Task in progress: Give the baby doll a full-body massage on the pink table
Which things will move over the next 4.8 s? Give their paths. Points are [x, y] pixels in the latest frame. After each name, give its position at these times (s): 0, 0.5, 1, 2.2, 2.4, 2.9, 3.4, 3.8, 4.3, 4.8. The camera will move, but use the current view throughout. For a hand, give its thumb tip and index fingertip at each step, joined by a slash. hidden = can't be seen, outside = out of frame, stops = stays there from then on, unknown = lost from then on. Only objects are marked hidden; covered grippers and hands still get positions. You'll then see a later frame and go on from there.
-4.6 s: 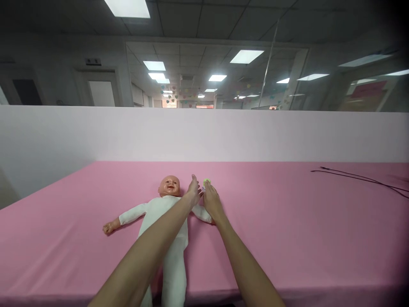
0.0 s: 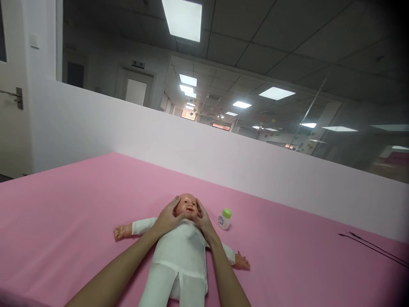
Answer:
left hand: [186, 211]/[180, 196] [179, 204]/[180, 197] [180, 204]/[181, 196] [155, 221]/[154, 217] [138, 228]/[133, 228] [142, 219]/[137, 218] [165, 208]/[164, 198] [168, 217]/[170, 201] [168, 225]/[178, 225] [161, 214]/[162, 204]
right hand: [191, 211]/[195, 198] [195, 210]/[195, 198] [194, 210]/[195, 198] [212, 234]/[209, 240] [227, 244]/[228, 254] [224, 254]/[233, 262] [234, 230]/[224, 229] [209, 231]/[212, 219] [205, 245]/[196, 234] [212, 240]/[212, 227]

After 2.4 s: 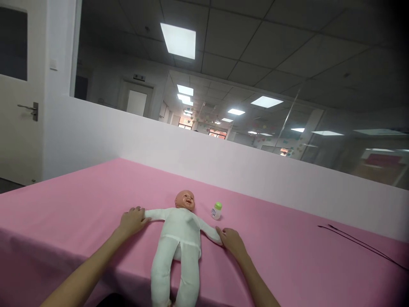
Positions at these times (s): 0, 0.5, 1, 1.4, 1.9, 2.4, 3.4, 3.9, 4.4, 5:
left hand: [147, 216]/[143, 217] [152, 207]/[147, 208] [169, 200]/[168, 193] [171, 207]/[172, 196] [171, 212]/[179, 213] [165, 205]/[166, 198] [167, 213]/[176, 212] [162, 201]/[161, 204] [168, 209]/[171, 205] [169, 211]/[173, 206]
right hand: [218, 228]/[219, 236] [215, 233]/[221, 239] [222, 215]/[216, 217] [203, 216]/[206, 209] [199, 227]/[193, 219] [205, 223]/[206, 214] [200, 231]/[193, 222] [204, 221]/[203, 220] [200, 224]/[198, 219] [199, 228]/[195, 220]

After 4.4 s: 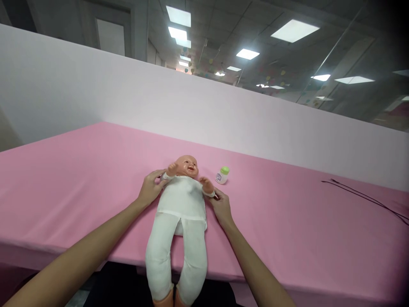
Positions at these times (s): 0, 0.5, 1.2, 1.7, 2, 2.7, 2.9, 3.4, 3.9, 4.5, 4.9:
left hand: [166, 178]/[170, 173] [167, 181]/[173, 175] [161, 171]/[161, 173] [167, 180]/[170, 169] [153, 167]/[131, 154] [143, 174]/[146, 164] [154, 175]/[160, 168] [160, 191]/[173, 184] [169, 187]/[178, 182] [176, 179]/[181, 177] [183, 181]/[186, 179]
right hand: [206, 194]/[204, 187] [206, 197]/[201, 188] [208, 191]/[208, 187] [205, 194]/[204, 186] [233, 184]/[233, 182] [234, 194]/[230, 191] [220, 193]/[215, 191] [209, 199]/[204, 193] [211, 195]/[204, 191] [212, 195]/[204, 190] [215, 194]/[208, 190]

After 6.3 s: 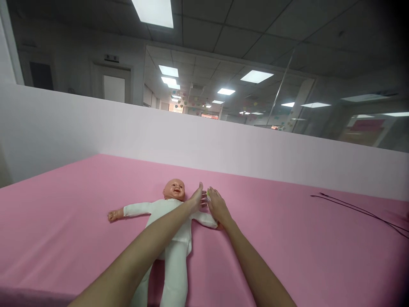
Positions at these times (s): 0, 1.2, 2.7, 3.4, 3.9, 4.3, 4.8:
right hand: [210, 199]/[206, 189] [198, 222]/[202, 213] [197, 252]/[194, 248] [195, 195]/[191, 198] [193, 231]/[187, 219] [189, 214]/[189, 203] [188, 213]/[187, 205]

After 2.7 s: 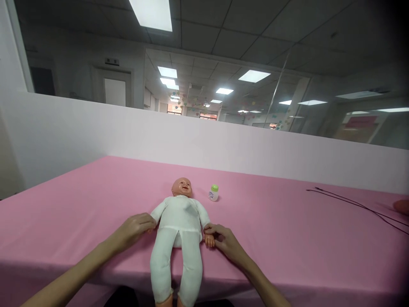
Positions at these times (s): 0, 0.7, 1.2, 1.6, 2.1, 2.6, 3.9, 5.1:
left hand: [151, 226]/[155, 231] [163, 194]/[162, 201] [160, 206]/[160, 205] [162, 196]/[163, 198] [162, 197]/[163, 198] [163, 201]/[163, 200] [163, 194]/[159, 203] [164, 195]/[161, 201]
right hand: [208, 238]/[205, 235] [202, 192]/[198, 195] [203, 222]/[196, 212] [199, 208]/[197, 199] [198, 207]/[196, 200] [200, 207]/[198, 203] [199, 203]/[197, 204] [199, 201]/[196, 205]

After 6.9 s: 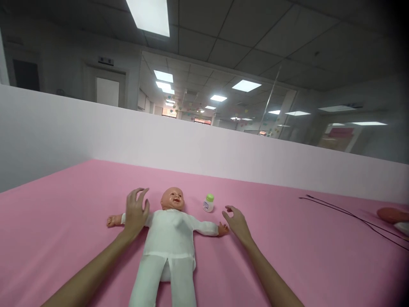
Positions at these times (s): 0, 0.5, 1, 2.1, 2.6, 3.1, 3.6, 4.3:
left hand: [147, 199]/[150, 190] [202, 188]/[208, 194] unknown
right hand: [224, 211]/[223, 207] [216, 207]/[210, 195] [191, 200]/[190, 189] [170, 236]/[172, 221] [180, 237]/[186, 223] [175, 223]/[178, 212] [175, 245]/[175, 227] [177, 247]/[180, 228]

